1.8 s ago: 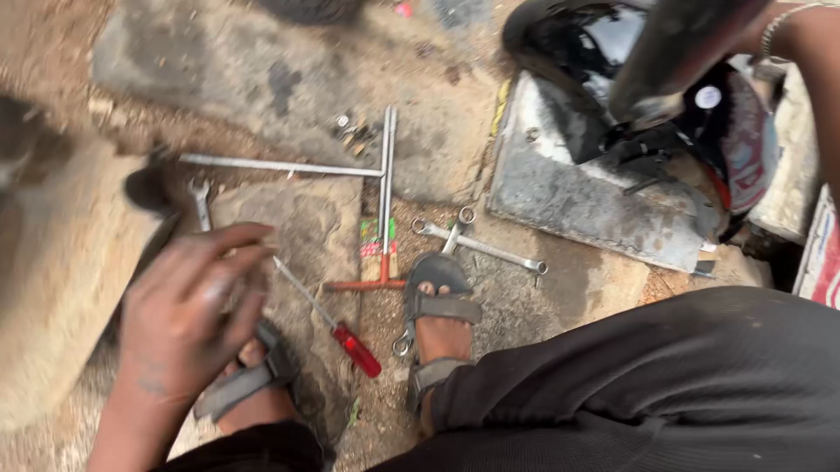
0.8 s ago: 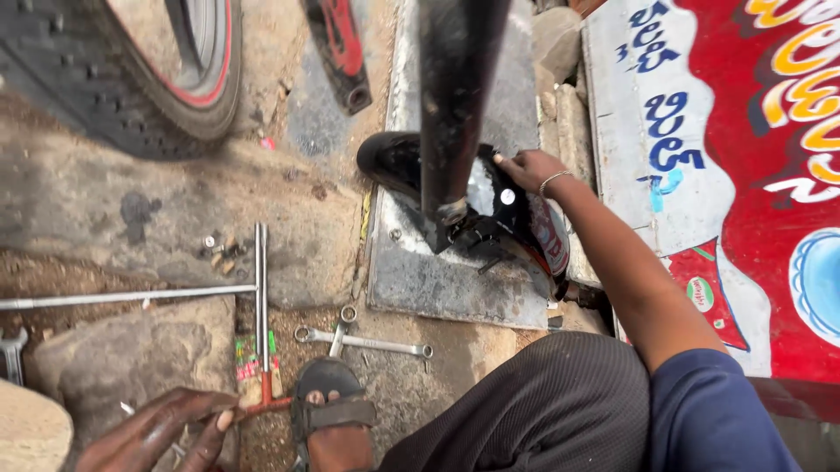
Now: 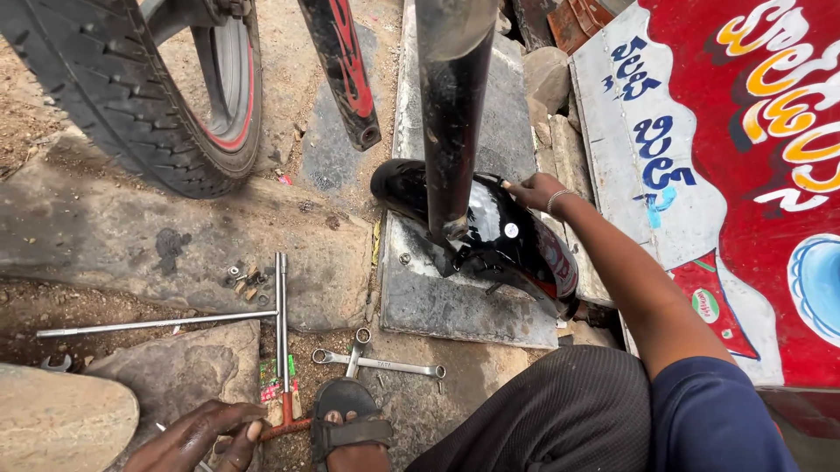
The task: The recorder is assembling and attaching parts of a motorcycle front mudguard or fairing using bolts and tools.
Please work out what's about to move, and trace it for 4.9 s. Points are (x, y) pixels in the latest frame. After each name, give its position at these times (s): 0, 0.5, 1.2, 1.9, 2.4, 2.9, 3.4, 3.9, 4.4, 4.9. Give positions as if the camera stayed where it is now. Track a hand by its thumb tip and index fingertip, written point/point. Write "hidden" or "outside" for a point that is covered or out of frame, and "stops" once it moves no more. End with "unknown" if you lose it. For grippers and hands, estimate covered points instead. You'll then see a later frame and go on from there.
glossy black mudguard: (486, 233) (489, 242) (490, 253) (479, 276) (473, 274) (444, 287) (378, 378) (343, 389) (302, 394) (262, 362)
left hand: (252, 420)/(252, 410) (268, 427)/(264, 403) (284, 439)/(289, 411) (274, 434)/(279, 392) (284, 429)/(291, 398) (239, 429)/(241, 403) (85, 444)/(48, 420) (177, 433)/(174, 404) (229, 363)/(198, 361) (222, 364)/(203, 372)
right hand: (504, 186)/(527, 207) (507, 206)/(526, 208) (529, 237)/(529, 229) (543, 283)/(540, 283) (515, 255)/(515, 254) (502, 264)/(497, 264) (384, 324)/(381, 320) (333, 340)/(330, 313) (320, 343)/(306, 342) (341, 348)/(308, 338)

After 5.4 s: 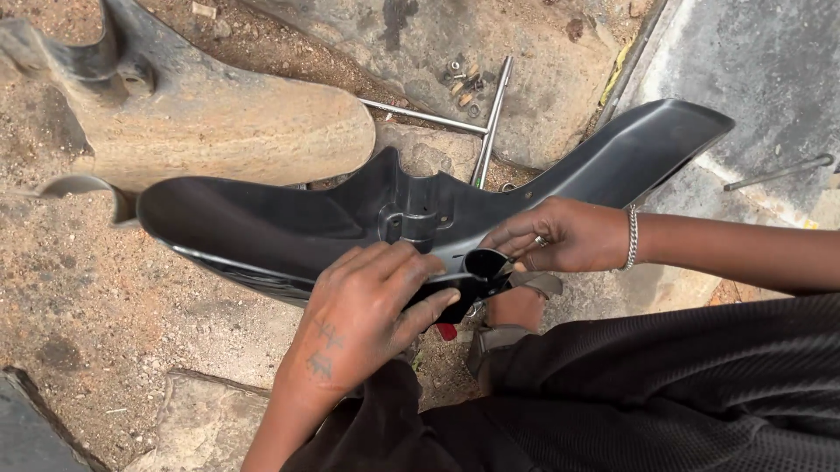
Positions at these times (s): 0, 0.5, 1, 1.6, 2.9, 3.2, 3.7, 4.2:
glossy black mudguard: (433, 236) (444, 259) (460, 250) (473, 226) (436, 249) (431, 245) (442, 242) (436, 208)
brass-coloured bolt: hidden hidden hidden hidden hidden (482, 98) (482, 75) (444, 263)
left hand: (452, 302)/(432, 272) (408, 356)/(422, 315) (408, 351)/(414, 355) (397, 330)/(397, 325) (398, 355)/(409, 334) (408, 365)/(414, 331) (404, 346)/(404, 342) (418, 331)/(429, 312)
right hand: (521, 270)/(478, 250) (544, 299)/(501, 286) (559, 283)/(560, 278) (556, 270)/(549, 263) (469, 134)/(467, 125) (486, 107)/(481, 97) (476, 85)/(475, 71) (452, 264)/(434, 262)

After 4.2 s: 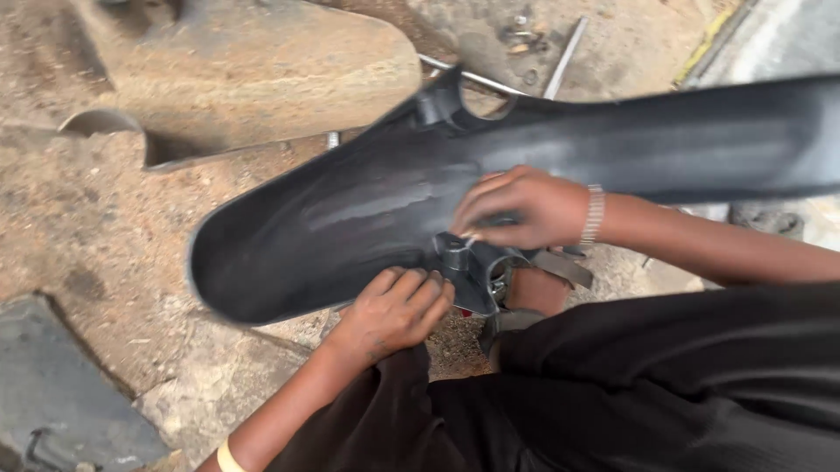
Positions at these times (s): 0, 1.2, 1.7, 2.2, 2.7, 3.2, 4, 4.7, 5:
glossy black mudguard: (466, 170) (450, 165) (450, 165) (453, 166) (454, 175) (455, 176) (457, 175) (456, 205) (462, 197)
brass-coloured bolt: (469, 235) (453, 236) (454, 238) (447, 240) (445, 234) (440, 231) (426, 237) (429, 245) (429, 245)
left hand: (432, 301)/(446, 283) (430, 297)/(442, 282) (429, 298)/(442, 281) (423, 301)/(438, 282) (419, 301)/(435, 284) (416, 305)/(431, 290) (441, 321)/(430, 274) (423, 280)/(412, 262) (416, 245)/(404, 225)
right hand: (477, 237)/(457, 233) (460, 236)/(446, 237) (462, 238)/(447, 239) (458, 240)/(446, 242) (456, 241)/(445, 236) (459, 231)/(442, 231) (443, 246)/(426, 234) (534, 74)/(529, 60) (531, 73)/(535, 72)

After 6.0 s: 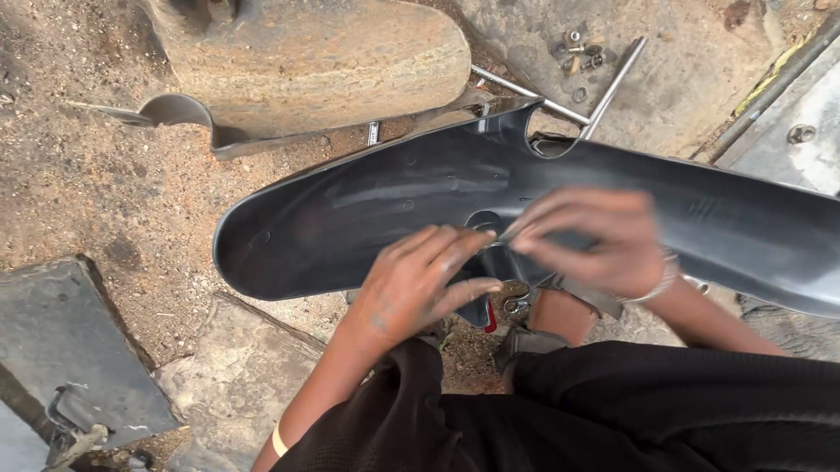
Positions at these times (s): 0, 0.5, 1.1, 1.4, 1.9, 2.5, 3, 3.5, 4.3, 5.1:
glossy black mudguard: (505, 190) (503, 186) (507, 152) (512, 143) (527, 144) (520, 130) (522, 139) (537, 127) (543, 140) (551, 138)
small steel nut: (503, 240) (432, 293) (439, 282) (454, 208) (474, 181) (477, 168) (479, 167) (489, 153) (493, 160) (496, 149)
left hand: (493, 282)/(484, 231) (431, 300)/(422, 299) (436, 295)/(431, 277) (440, 225)/(448, 201) (465, 206)/(461, 190) (466, 178)/(443, 185) (470, 168)/(443, 184) (478, 171)/(463, 184) (493, 168)/(489, 156) (476, 171)/(458, 162)
right hand: (525, 243)/(528, 236) (501, 306)/(454, 251) (508, 234)/(466, 215) (546, 181)/(543, 146) (532, 153)/(520, 111) (524, 157)/(517, 114) (523, 156)/(523, 87) (526, 153)/(517, 107) (530, 165)/(510, 100) (524, 154)/(504, 92)

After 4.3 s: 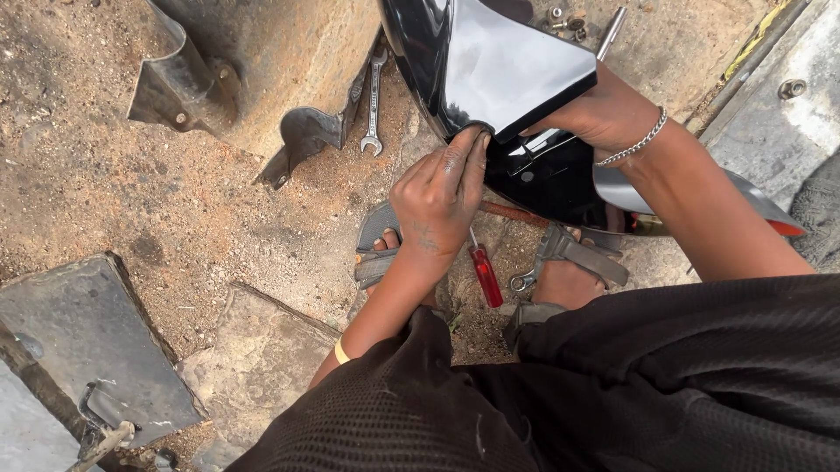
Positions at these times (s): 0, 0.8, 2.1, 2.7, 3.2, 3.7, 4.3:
glossy black mudguard: (525, 105) (534, 103) (527, 103) (522, 101) (522, 85) (517, 82) (506, 85)
small steel nut: (478, 130) (485, 121) (477, 118) (474, 120) (477, 96) (470, 95) (462, 99)
left hand: (480, 138)/(472, 126) (466, 145)/(449, 138) (473, 131)/(437, 135) (482, 155)/(486, 136) (480, 149)/(466, 115) (495, 144)/(470, 100) (480, 143)/(466, 103)
right hand: (513, 130)/(490, 70) (508, 121)/(485, 63) (498, 133)/(500, 70) (514, 130)/(505, 70) (536, 100)/(523, 71) (532, 98)/(518, 81) (521, 101)/(499, 68)

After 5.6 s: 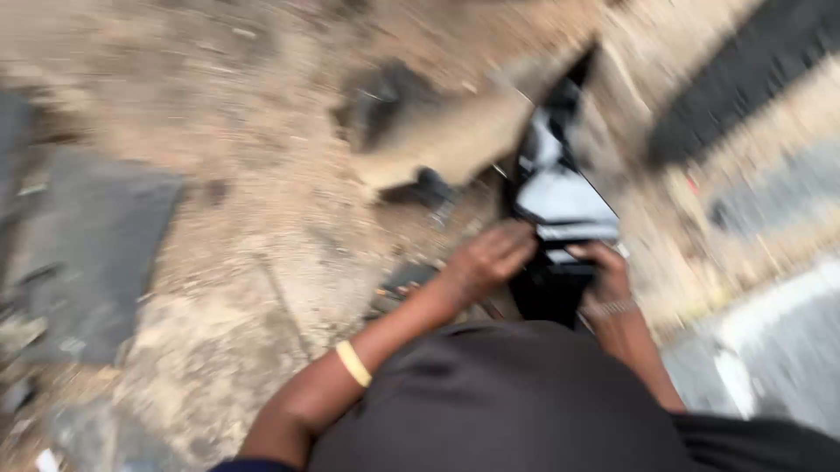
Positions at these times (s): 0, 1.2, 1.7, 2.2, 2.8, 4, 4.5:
glossy black mudguard: (558, 216) (541, 195) (545, 195) (531, 200) (536, 200) (518, 209) (513, 208)
left hand: (516, 255)/(530, 240) (516, 256)/(512, 232) (518, 213)/(508, 199) (501, 214)/(497, 212) (457, 242)/(462, 233) (424, 222)/(458, 227) (453, 242)/(453, 238)
right hand: (577, 244)/(566, 219) (559, 215)/(546, 199) (557, 215)/(546, 197) (547, 227)/(539, 219) (500, 262)/(480, 240) (486, 257)/(503, 218) (469, 266)/(484, 229)

